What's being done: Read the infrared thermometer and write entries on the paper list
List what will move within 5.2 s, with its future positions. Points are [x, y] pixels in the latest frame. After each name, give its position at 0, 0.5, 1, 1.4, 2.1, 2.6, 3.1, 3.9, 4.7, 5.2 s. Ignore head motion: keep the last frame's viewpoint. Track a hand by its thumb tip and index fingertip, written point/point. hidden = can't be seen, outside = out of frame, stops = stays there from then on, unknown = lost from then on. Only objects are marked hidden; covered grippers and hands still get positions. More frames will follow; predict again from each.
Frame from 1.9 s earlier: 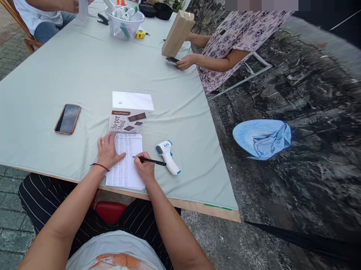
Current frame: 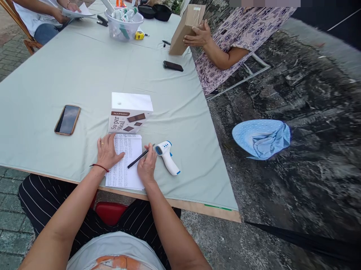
black pen: [140, 157] [138, 147] [129, 147] [129, 147] [129, 147] [129, 147] [129, 147] [129, 147] [138, 146] [145, 144]
white and blue infrared thermometer: [168, 157] [168, 157] [165, 153] [149, 143] [134, 138] [134, 137] [144, 143] [165, 149] [171, 156] [171, 156]
left hand: [122, 153]/[116, 134] [121, 151]/[115, 134] [119, 131]/[111, 113] [111, 118]/[113, 120] [115, 121]/[114, 119] [118, 123]/[114, 121] [120, 125]/[115, 121] [120, 128]/[114, 118] [121, 133]/[114, 117] [122, 135]/[115, 116]
right hand: [144, 157]/[148, 142] [143, 156]/[142, 145] [160, 157]/[167, 154] [146, 146]/[144, 150] [130, 137]/[130, 142] [131, 137]/[130, 142] [139, 148]/[137, 148] [159, 156]/[161, 149] [148, 149]/[147, 141] [148, 148]/[147, 147]

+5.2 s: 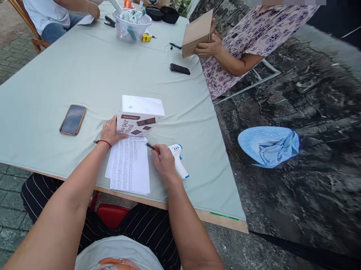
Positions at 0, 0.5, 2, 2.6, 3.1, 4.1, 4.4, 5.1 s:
black pen: [153, 148] [159, 165] [156, 166] [155, 166] [156, 166] [158, 167] [157, 173] [140, 164]
white Super Meal box: [140, 118] [142, 117] [141, 116] [142, 116] [142, 116] [141, 116] [142, 114] [136, 111]
left hand: [127, 137]/[121, 116] [127, 137]/[120, 116] [127, 136]/[121, 115] [126, 136]/[120, 115] [126, 136]/[120, 115] [127, 136]/[121, 115] [127, 129]/[120, 114] [121, 121]/[117, 115]
right hand: [153, 151]/[152, 150] [144, 160]/[145, 160] [142, 163]/[141, 165] [141, 164]/[141, 166] [142, 163]/[142, 166] [144, 162]/[144, 165] [150, 159]/[150, 155] [160, 161]/[163, 153]

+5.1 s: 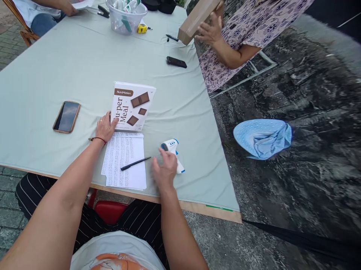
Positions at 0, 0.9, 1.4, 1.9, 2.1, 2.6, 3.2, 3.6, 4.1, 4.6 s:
black pen: [136, 163] [136, 163] [136, 163] [136, 163] [136, 163] [136, 163] [136, 163] [136, 163] [135, 160] [165, 163]
white and blue infrared thermometer: [173, 152] [146, 113] [139, 109] [141, 106] [142, 105] [177, 139] [168, 147] [168, 149] [170, 156] [170, 156]
white Super Meal box: [131, 107] [129, 106] [126, 106] [126, 101] [125, 101] [128, 102] [129, 105] [131, 110] [132, 109] [134, 109]
left hand: [116, 118]/[112, 112] [112, 117]/[111, 113] [111, 117]/[110, 113] [110, 114]/[111, 111] [110, 113]/[110, 110] [112, 114]/[111, 111] [116, 120]/[111, 113] [117, 124]/[113, 111] [114, 123]/[113, 113] [119, 142]/[111, 127]
right hand: [156, 157]/[159, 149] [139, 117]/[137, 124] [131, 113]/[130, 118] [131, 111]/[130, 113] [131, 109]/[130, 111] [157, 145]/[152, 145] [161, 153]/[165, 147] [162, 155]/[167, 148] [146, 158]/[141, 157] [141, 158]/[142, 158]

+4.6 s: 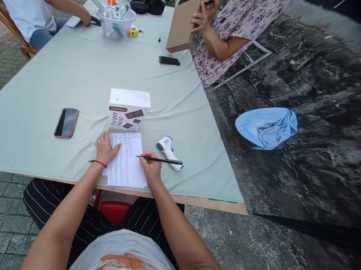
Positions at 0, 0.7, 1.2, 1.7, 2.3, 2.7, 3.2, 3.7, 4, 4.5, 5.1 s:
black pen: [160, 160] [150, 162] [149, 162] [148, 162] [147, 162] [148, 162] stops
left hand: [118, 144]/[110, 129] [127, 159]/[116, 140] stops
right hand: [141, 157]/[142, 157] [136, 160]/[137, 161] stops

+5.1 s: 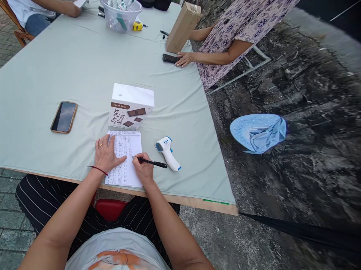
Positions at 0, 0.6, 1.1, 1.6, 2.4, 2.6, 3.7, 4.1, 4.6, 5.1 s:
black pen: [151, 162] [151, 162] [144, 163] [129, 151] [134, 146] stops
white and blue infrared thermometer: [168, 153] [168, 153] [168, 153] [168, 153] [151, 136] [139, 120] [133, 117] [138, 131] [163, 159] [162, 158]
white Super Meal box: [131, 108] [131, 108] [131, 108] [128, 108] [122, 111] stops
left hand: [124, 156]/[115, 137] [125, 157]/[115, 137] [122, 152]/[113, 135] [119, 121]/[112, 105] [109, 122]/[106, 117] [109, 122]/[107, 116] [111, 122]/[108, 118] [112, 122]/[109, 118] [118, 130]/[110, 117] [115, 127]/[108, 116]
right hand: [136, 158]/[136, 159] [137, 157]/[137, 160] [143, 154]/[146, 145] [134, 152]/[134, 143] [147, 138]/[146, 145] [133, 124]/[132, 130] [127, 119]/[124, 122] [133, 134]/[131, 139] [157, 168]/[151, 164] [156, 164]/[150, 158]

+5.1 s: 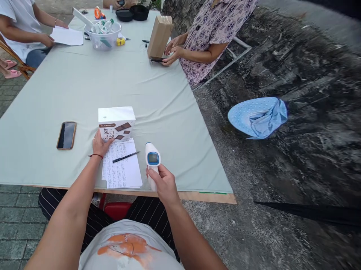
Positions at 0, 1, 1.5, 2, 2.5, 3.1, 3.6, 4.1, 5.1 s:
black pen: [126, 157] [124, 159] [153, 169] [142, 168] stops
left hand: [113, 138]/[105, 129] [109, 142]/[107, 134] [119, 164]/[111, 151] stops
right hand: [147, 168]/[144, 163] [136, 156]/[130, 152] [141, 161]/[141, 162] [133, 165]/[132, 166] stops

